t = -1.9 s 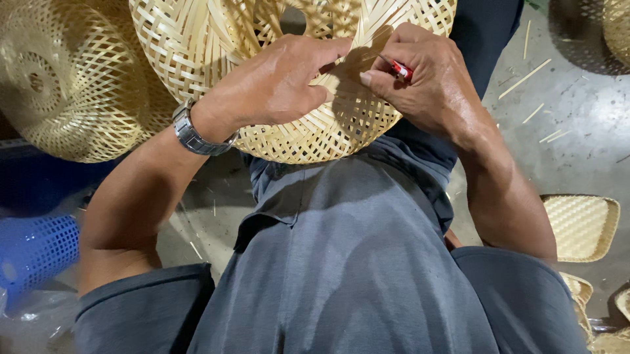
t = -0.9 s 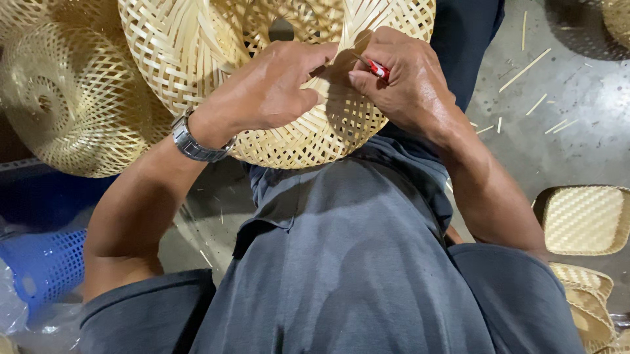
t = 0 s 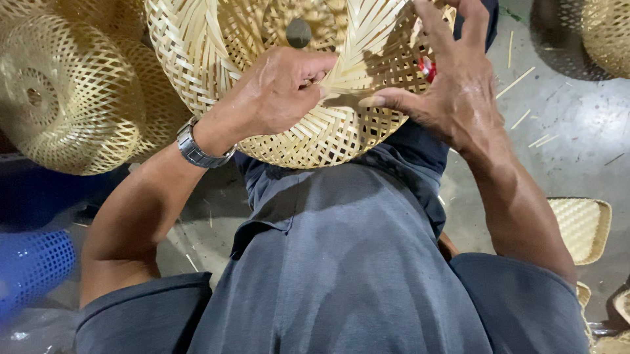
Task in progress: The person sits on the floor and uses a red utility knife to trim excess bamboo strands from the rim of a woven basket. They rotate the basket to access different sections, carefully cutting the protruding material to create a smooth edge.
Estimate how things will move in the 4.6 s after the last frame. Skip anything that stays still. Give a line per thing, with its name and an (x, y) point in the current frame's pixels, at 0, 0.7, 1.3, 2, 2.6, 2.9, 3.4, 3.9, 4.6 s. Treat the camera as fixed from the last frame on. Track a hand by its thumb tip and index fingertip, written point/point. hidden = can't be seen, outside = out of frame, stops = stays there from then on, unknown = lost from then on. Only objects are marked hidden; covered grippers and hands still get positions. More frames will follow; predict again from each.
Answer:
round woven bamboo basket: (299, 37) (301, 39) (300, 36) (303, 41) (306, 48) (301, 49) (292, 45) (330, 47) (326, 40)
red utility knife: (428, 68) (422, 67) (419, 72) (372, 144) (389, 154) (390, 154) (383, 154) (465, 115) (478, 136)
left hand: (318, 82)/(310, 84) (317, 84)/(339, 91) (313, 79)/(303, 93) (318, 92)/(315, 96) (325, 115)/(353, 78) (321, 113)/(340, 86) (319, 112)/(332, 96) (319, 102)/(356, 79) (332, 113)/(349, 89)
right hand: (375, 106)/outside (374, 103)/outside (373, 106)/(421, 1) (375, 123)/(353, 107) (375, 127)/(378, 117) (374, 128)/(365, 117) (352, 117)/(380, 131) (439, 86)/(436, 73) (490, 124)/(480, 89)

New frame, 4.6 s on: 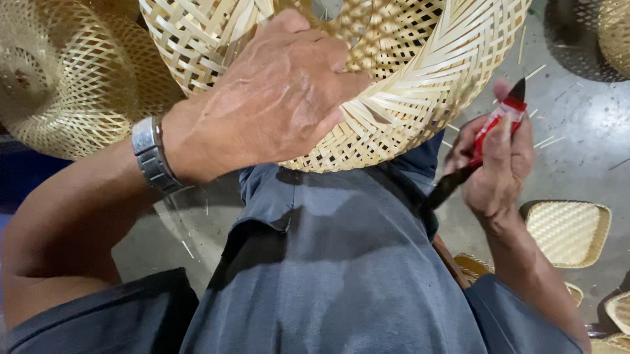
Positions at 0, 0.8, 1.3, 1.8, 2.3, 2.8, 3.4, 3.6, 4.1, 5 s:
round woven bamboo basket: (337, 28) (317, 33) (319, 33) (323, 31) (321, 28) (326, 24) (327, 21) (324, 21) (320, 25) (324, 28)
red utility knife: (490, 136) (407, 120) (405, 121) (401, 119) (399, 121) (396, 120) (395, 114) (403, 117) (396, 114) (401, 117)
left hand: (341, 109)/(360, 84) (335, 100)/(342, 68) (339, 98)/(345, 72) (347, 105)/(358, 63) (344, 97)/(357, 62) (342, 97)/(362, 67) (347, 99)/(364, 72) (348, 97)/(360, 65) (345, 101)/(367, 66) (346, 99)/(368, 67)
right hand: (505, 125)/(494, 86) (410, 129)/(408, 95) (413, 131)/(405, 98) (404, 142)/(407, 101) (414, 138)/(407, 100) (390, 141)/(403, 101) (416, 131)/(404, 100) (417, 130)/(407, 99) (415, 125)/(398, 96) (413, 129)/(406, 102)

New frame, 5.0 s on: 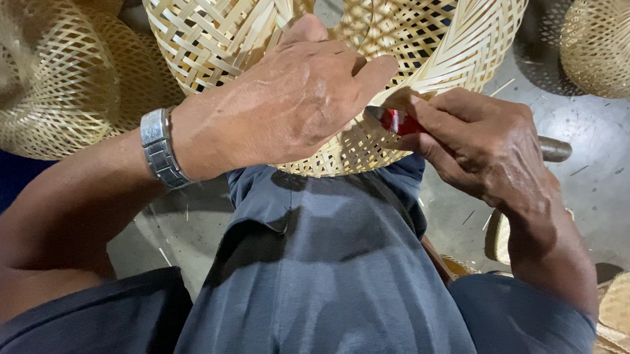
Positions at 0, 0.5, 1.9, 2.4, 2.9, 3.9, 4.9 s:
red utility knife: (404, 122) (401, 119) (383, 116) (397, 104) (394, 107) stops
left hand: (354, 101)/(379, 71) (346, 98)/(385, 65) (338, 89)/(396, 32) (338, 88)/(403, 28) (332, 87)/(401, 32) (349, 113)/(352, 93) (349, 114)/(347, 95)
right hand: (414, 135)/(409, 107) (400, 137)/(402, 109) (388, 131)/(384, 105) (397, 119)/(393, 98) (398, 114)/(398, 101) (388, 130)/(389, 102) (389, 134)/(396, 105)

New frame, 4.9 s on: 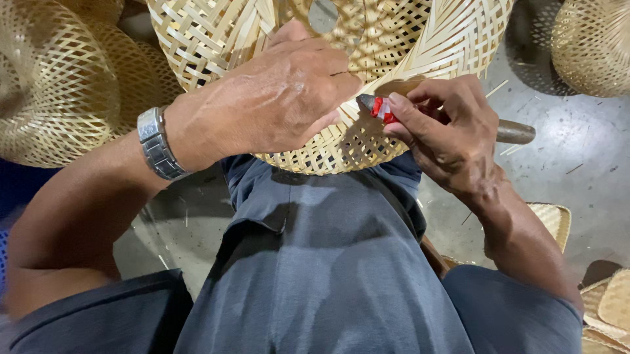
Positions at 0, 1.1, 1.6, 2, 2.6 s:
red utility knife: (388, 111) (387, 110) (449, 138) (426, 139) (401, 127)
left hand: (341, 116)/(338, 98) (343, 115)/(348, 94) (337, 100)/(336, 94) (365, 105)/(339, 83) (341, 93)/(342, 90)
right hand: (383, 134)/(387, 105) (384, 137)/(381, 109) (412, 135)/(421, 115) (393, 135)/(403, 120) (389, 123)/(389, 114)

